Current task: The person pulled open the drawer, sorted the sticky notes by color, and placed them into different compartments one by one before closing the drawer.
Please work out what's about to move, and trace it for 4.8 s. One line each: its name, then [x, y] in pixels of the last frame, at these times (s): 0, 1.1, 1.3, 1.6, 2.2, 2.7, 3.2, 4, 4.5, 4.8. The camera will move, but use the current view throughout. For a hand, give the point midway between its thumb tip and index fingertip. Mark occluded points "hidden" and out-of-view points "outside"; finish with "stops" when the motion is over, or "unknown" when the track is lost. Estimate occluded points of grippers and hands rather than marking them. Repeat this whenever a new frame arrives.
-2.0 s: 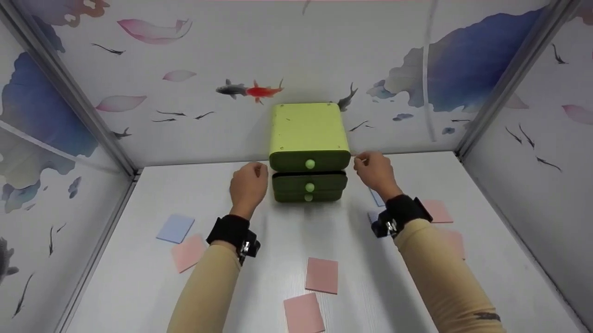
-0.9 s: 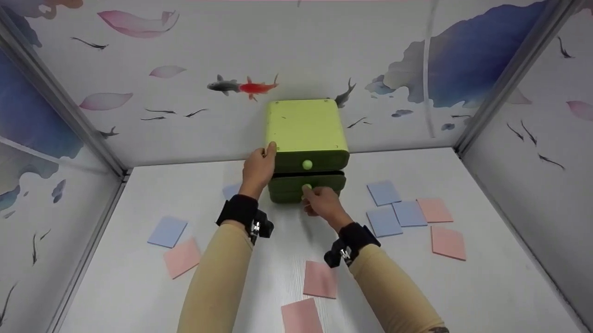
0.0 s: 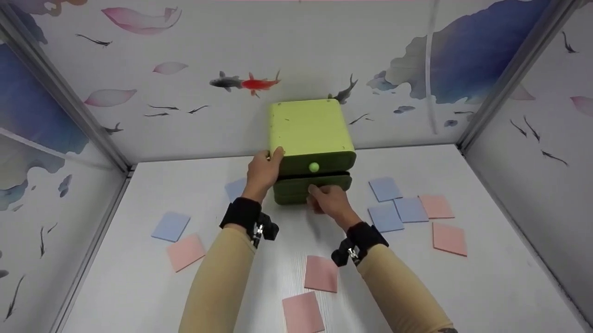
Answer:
green drawer with round knob: [313, 185] [315, 199] [316, 202] stops
right hand: [314, 196] [318, 222] [320, 227] [321, 233] [321, 235] [321, 237] [330, 241] [383, 231] [425, 224] [447, 230]

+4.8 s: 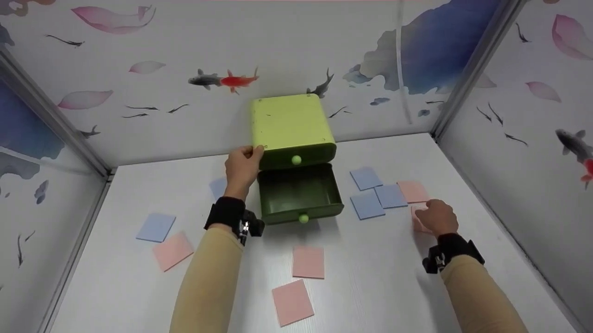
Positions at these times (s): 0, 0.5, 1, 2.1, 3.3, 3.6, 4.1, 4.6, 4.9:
pink sticky note pad: [425, 220] [424, 218] [424, 221] [417, 221] [374, 192] [362, 188] [338, 181] [322, 183] [319, 191]
right hand: [424, 212] [425, 222] [424, 225] [430, 213] [379, 175] [365, 170] [339, 163] [320, 169] [315, 180]

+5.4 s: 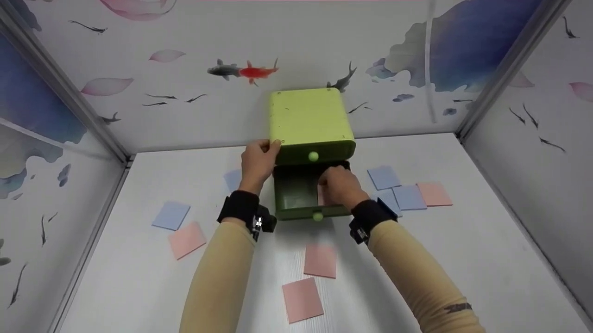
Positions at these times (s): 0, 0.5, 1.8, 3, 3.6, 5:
right hand: [327, 186] [324, 186] [350, 168] [426, 190] [437, 197] [447, 204]

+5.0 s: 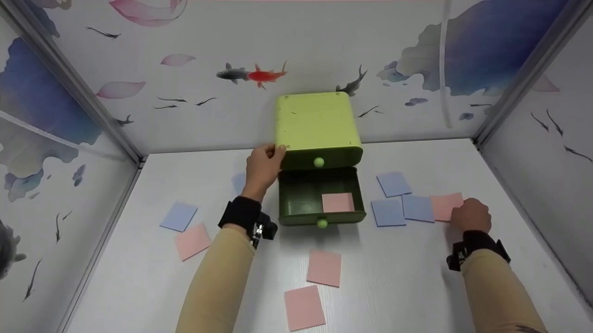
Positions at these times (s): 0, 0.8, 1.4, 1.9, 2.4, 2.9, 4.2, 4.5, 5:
pink sticky note pad: [448, 207] [446, 200] [431, 193] [407, 177] [384, 177] [349, 182] [332, 202] stops
right hand: [460, 214] [462, 198] [445, 191] [422, 171] [396, 169] [359, 173] [342, 197] [341, 198] [338, 191]

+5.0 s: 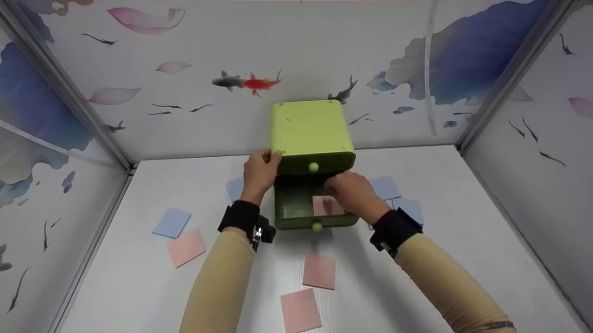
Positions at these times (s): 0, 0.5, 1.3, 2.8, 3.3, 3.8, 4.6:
right hand: [332, 194] [318, 220] [318, 257] [320, 270] [323, 270] [327, 260] [324, 254]

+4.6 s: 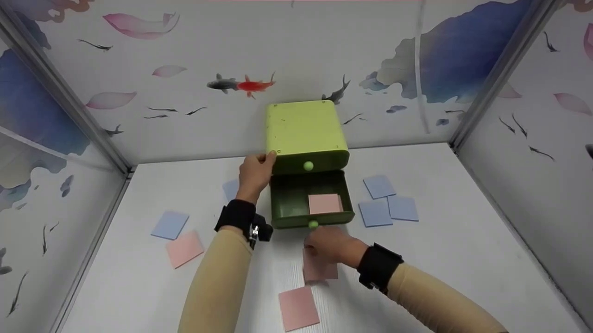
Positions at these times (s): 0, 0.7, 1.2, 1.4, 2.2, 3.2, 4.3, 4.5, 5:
pink sticky note pad: [321, 264] [316, 242] [305, 212] [303, 206] [295, 192] [293, 207] stops
right hand: [320, 251] [312, 228] [303, 201] [300, 196] [294, 184] [295, 207] [301, 201] [298, 218] [296, 274]

